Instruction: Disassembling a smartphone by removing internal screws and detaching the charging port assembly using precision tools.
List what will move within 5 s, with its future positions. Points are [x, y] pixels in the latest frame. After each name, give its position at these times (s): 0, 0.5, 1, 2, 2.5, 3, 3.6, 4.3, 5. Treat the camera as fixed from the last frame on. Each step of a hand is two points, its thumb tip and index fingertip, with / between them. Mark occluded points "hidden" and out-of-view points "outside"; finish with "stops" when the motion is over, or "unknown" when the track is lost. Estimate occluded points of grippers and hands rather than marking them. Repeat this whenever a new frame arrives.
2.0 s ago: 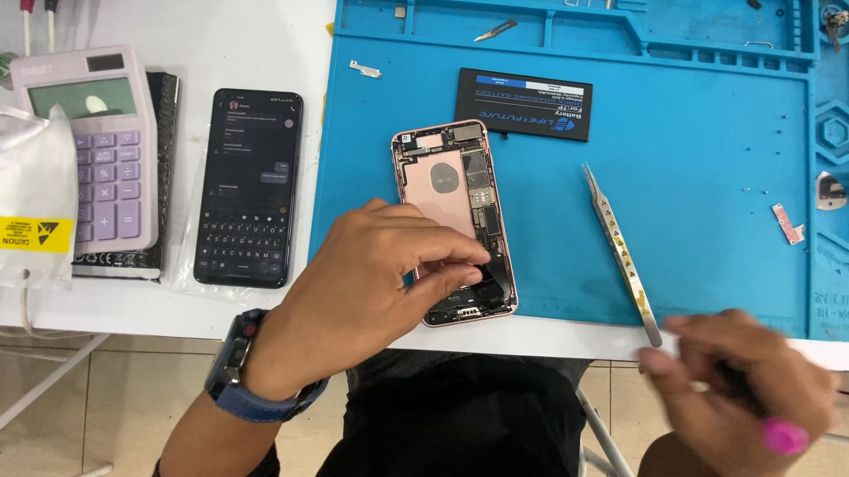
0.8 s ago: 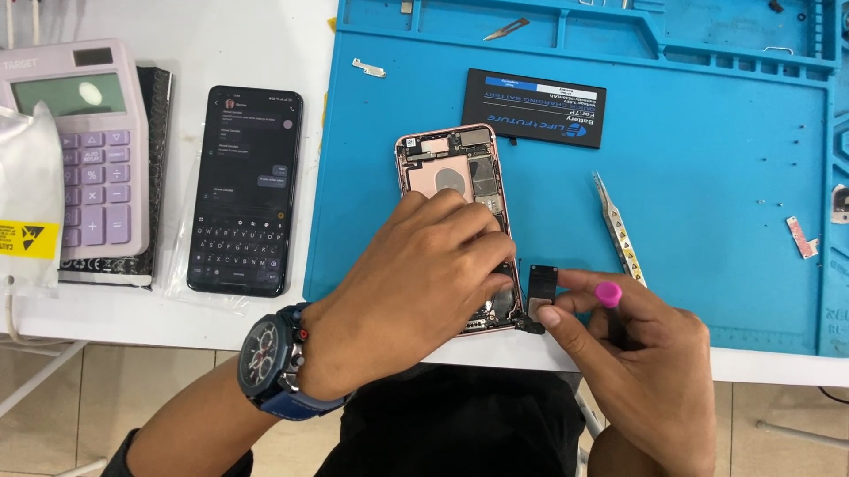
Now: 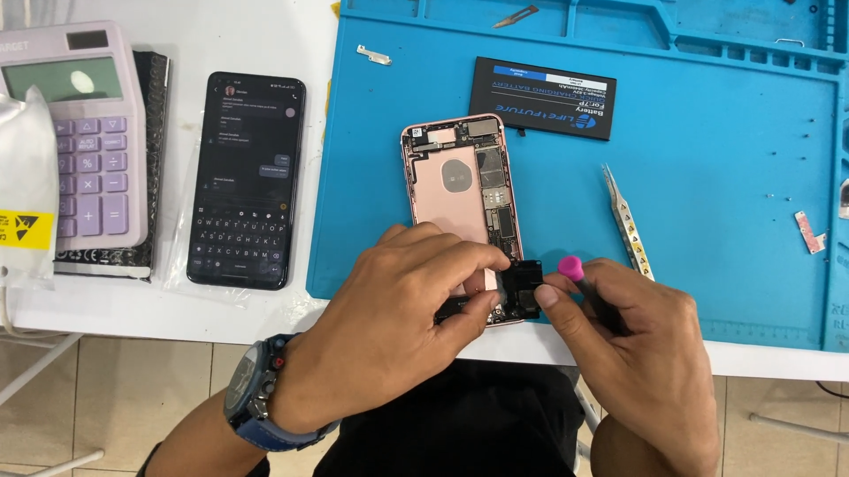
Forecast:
black precision screwdriver with pink cap: [592, 295] [572, 296] [571, 295] [561, 313] [566, 319] [571, 318] [822, 354] outside outside
opened rose-gold phone housing: [462, 220] [462, 219] [463, 217] [465, 218] [464, 215] [462, 215] [467, 217] [482, 221] [475, 223]
left hand: [496, 298]/[504, 268] [498, 277]/[504, 247] [513, 291]/[519, 256] [524, 295]/[527, 253] [524, 293]/[533, 265] [524, 297]/[520, 273] [518, 301]/[500, 289] [500, 346]/[503, 297] [470, 328]/[477, 299]
right hand: [544, 289]/[560, 316] [523, 292]/[546, 313] [526, 294]/[552, 308] [519, 328]/[539, 304] [522, 315]/[544, 309] [522, 315]/[544, 306] [791, 370]/[731, 357] outside outside

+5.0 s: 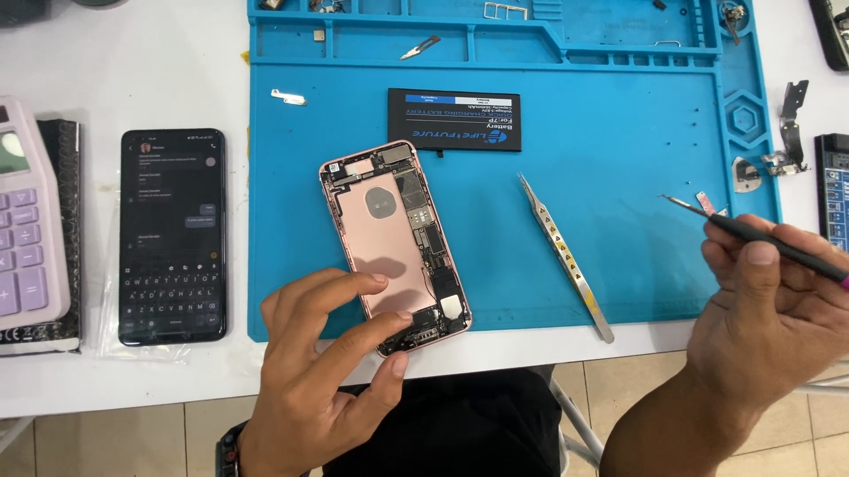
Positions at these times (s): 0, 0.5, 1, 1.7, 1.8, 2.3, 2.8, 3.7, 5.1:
black precision screwdriver with pink cap: [763, 240] [550, 308] [535, 321] [535, 332] [532, 333] [534, 333] [515, 358] [533, 332] [520, 350]
left hand: [402, 350]/[407, 320] [421, 335]/[405, 310] [417, 324]/[404, 318] [416, 324]/[407, 326] [418, 324]/[407, 328] [418, 326]/[406, 327] [468, 381]/[432, 297] [467, 382]/[431, 297] [424, 323]/[408, 344]
right hand: [762, 234]/[778, 228] [538, 313]/[548, 295] [517, 327]/[530, 309] [519, 338]/[532, 320] [513, 338]/[529, 323] [511, 338]/[532, 319] [582, 332]/[483, 337] [514, 339]/[516, 322] [504, 352]/[554, 341]

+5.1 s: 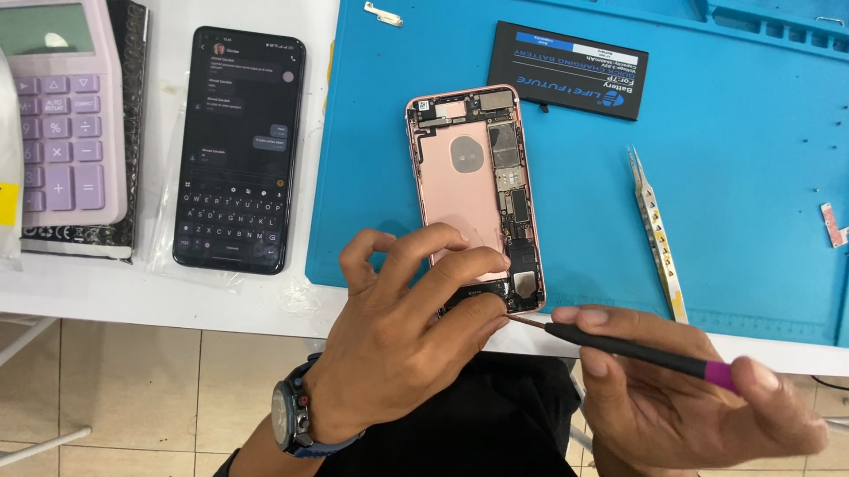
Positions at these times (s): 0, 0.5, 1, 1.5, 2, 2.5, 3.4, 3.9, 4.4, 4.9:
black precision screwdriver with pink cap: [626, 348] [634, 352] [617, 344] [599, 339] [581, 327] [572, 336] [565, 316] [559, 318] [559, 331] [739, 354]
opened rose-gold phone housing: [475, 201] [473, 202] [471, 201] [474, 203] [475, 202] [475, 202] [481, 203] [483, 203] [490, 208] [498, 210]
left hand: [506, 298]/[486, 318] [514, 320]/[493, 310] [534, 354]/[509, 279] [536, 353]/[512, 277] [539, 353]/[513, 274] [537, 350]/[515, 271] [541, 349]/[522, 274] [540, 349]/[525, 273] [545, 345]/[529, 276] [555, 360]/[539, 281]
right hand: [595, 346]/[687, 348] [723, 355]/[596, 317] [580, 369]/[667, 355] [569, 354]/[690, 361] [542, 338]/[637, 343] [531, 358]/[609, 333] [541, 349]/[611, 310] [512, 345]/[606, 316] [522, 340]/[593, 337] [659, 343]/outside

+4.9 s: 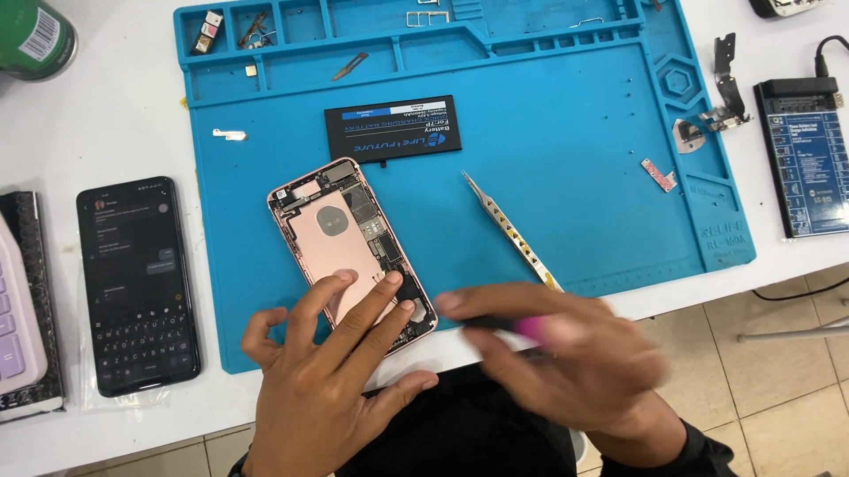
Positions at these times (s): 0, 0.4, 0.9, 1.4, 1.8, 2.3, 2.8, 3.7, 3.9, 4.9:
black precision screwdriver with pink cap: [500, 323] [740, 153] [740, 157] [537, 307] [490, 318] [485, 322] [503, 319] [480, 306] [470, 294] [494, 311]
opened rose-gold phone housing: [353, 260] [354, 258] [354, 260] [342, 261] [336, 258] [331, 258] [335, 259] [342, 256] stops
left hand: [441, 369]/[408, 306] [444, 377]/[409, 307] [442, 381]/[408, 311] [406, 356]/[382, 328] [398, 348]/[372, 339] [375, 336]/[367, 343] [406, 355]/[378, 318] [426, 359]/[388, 307] [427, 359]/[388, 308] [426, 358]/[394, 304]
right hand: [479, 330]/[536, 320] [712, 146]/[796, 132] [717, 151]/[803, 132] [525, 312]/[602, 286] [480, 322]/[545, 294] [477, 323]/[537, 300] [492, 318]/[554, 297] [478, 309]/[528, 316] [467, 295]/[515, 302] [479, 318]/[546, 311]

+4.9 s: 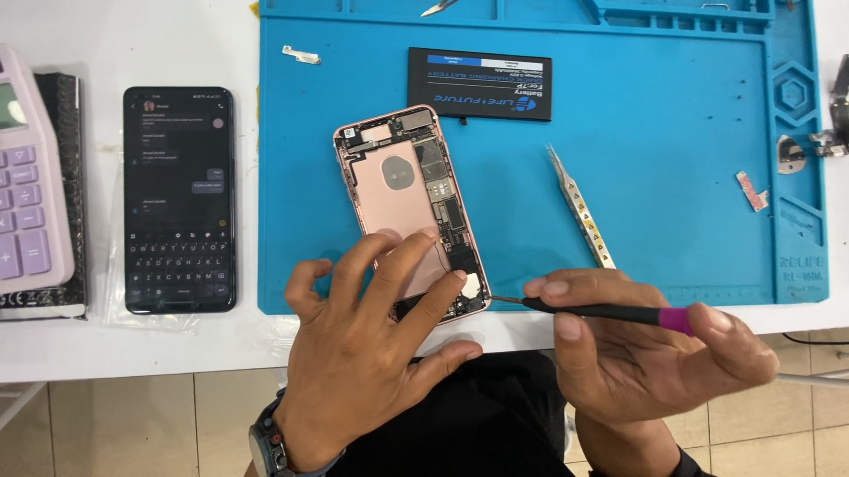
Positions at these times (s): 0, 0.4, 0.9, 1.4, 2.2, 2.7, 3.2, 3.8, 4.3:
black precision screwdriver with pink cap: [597, 310] [571, 315] [556, 314] [552, 319] [527, 339] [511, 315] [534, 316] [525, 314] [527, 310]
left hand: [486, 343]/[456, 279] [480, 339]/[454, 280] [481, 338]/[451, 280] [480, 333]/[450, 277] [489, 336]/[465, 281] [481, 330]/[463, 278] stops
right hand: [567, 313]/[679, 324] [548, 322]/[644, 340] [537, 317]/[623, 336] [527, 328]/[611, 352] [484, 342]/[548, 349] [487, 330]/[531, 315] [506, 337]/[572, 306] [511, 348]/[564, 307] [488, 329]/[562, 312]

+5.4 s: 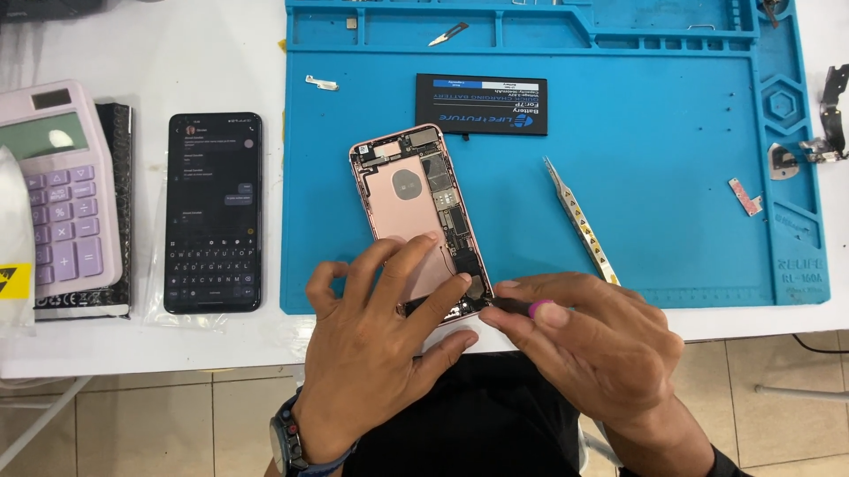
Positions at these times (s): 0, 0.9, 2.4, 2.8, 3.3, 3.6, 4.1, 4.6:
black precision screwdriver with pink cap: [516, 306] [804, 168] [557, 299] [547, 307] [544, 309] [543, 312] [551, 311] [535, 269]
left hand: [479, 331]/[462, 282] [469, 320]/[468, 277] [437, 316]/[422, 287] [427, 307]/[418, 297] [427, 304]/[420, 299] [427, 306]/[418, 301] [441, 317]/[420, 293] [476, 337]/[455, 274]
right hand: [486, 323]/[546, 300] [783, 160]/[841, 170] [545, 305]/[601, 294] [537, 314]/[592, 303] [532, 316]/[588, 304] [531, 317]/[587, 302] [537, 313]/[597, 298] [522, 275]/[593, 256]

